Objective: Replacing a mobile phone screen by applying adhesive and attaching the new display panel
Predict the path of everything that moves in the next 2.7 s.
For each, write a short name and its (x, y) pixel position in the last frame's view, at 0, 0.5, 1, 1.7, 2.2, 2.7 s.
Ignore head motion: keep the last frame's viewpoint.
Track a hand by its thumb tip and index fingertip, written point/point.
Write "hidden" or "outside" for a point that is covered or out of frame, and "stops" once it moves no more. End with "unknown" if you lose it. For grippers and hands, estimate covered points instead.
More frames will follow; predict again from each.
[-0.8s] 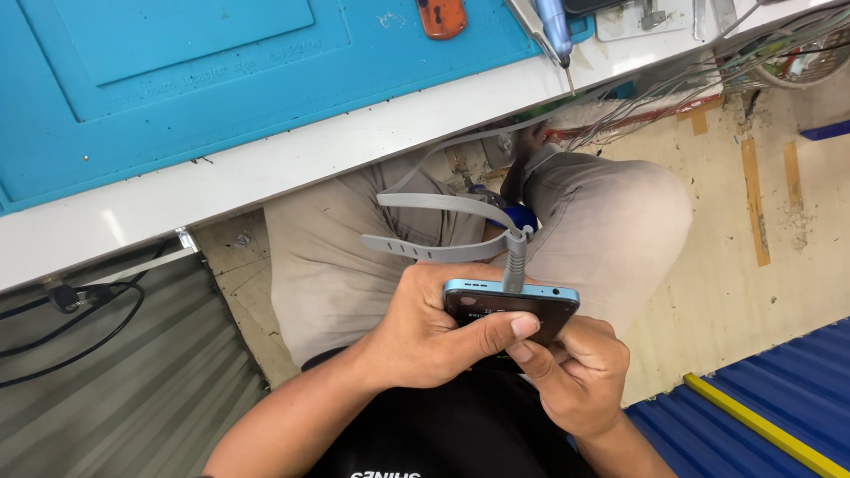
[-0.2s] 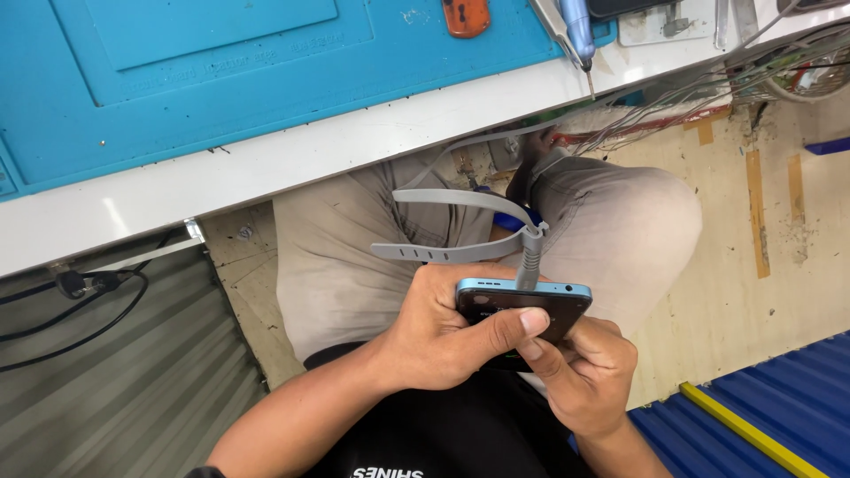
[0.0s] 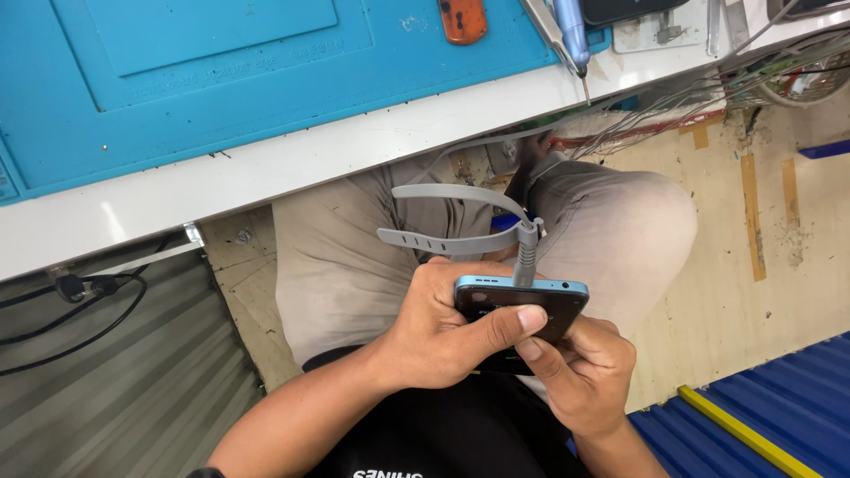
blue-edged smartphone with grey cable: (519, 319) (482, 271) (383, 256) (360, 309) (340, 343) (371, 322)
left hand: (541, 310)/(500, 332) (486, 224)/(511, 199) (365, 199)/(384, 183) (342, 249)/(343, 261) (337, 289)/(335, 297) (353, 280)/(325, 303)
right hand: (524, 339)/(537, 357) (532, 336)/(527, 316) (563, 295)/(551, 278) (481, 290)/(472, 285) (463, 313)/(464, 287) (485, 310)/(490, 290)

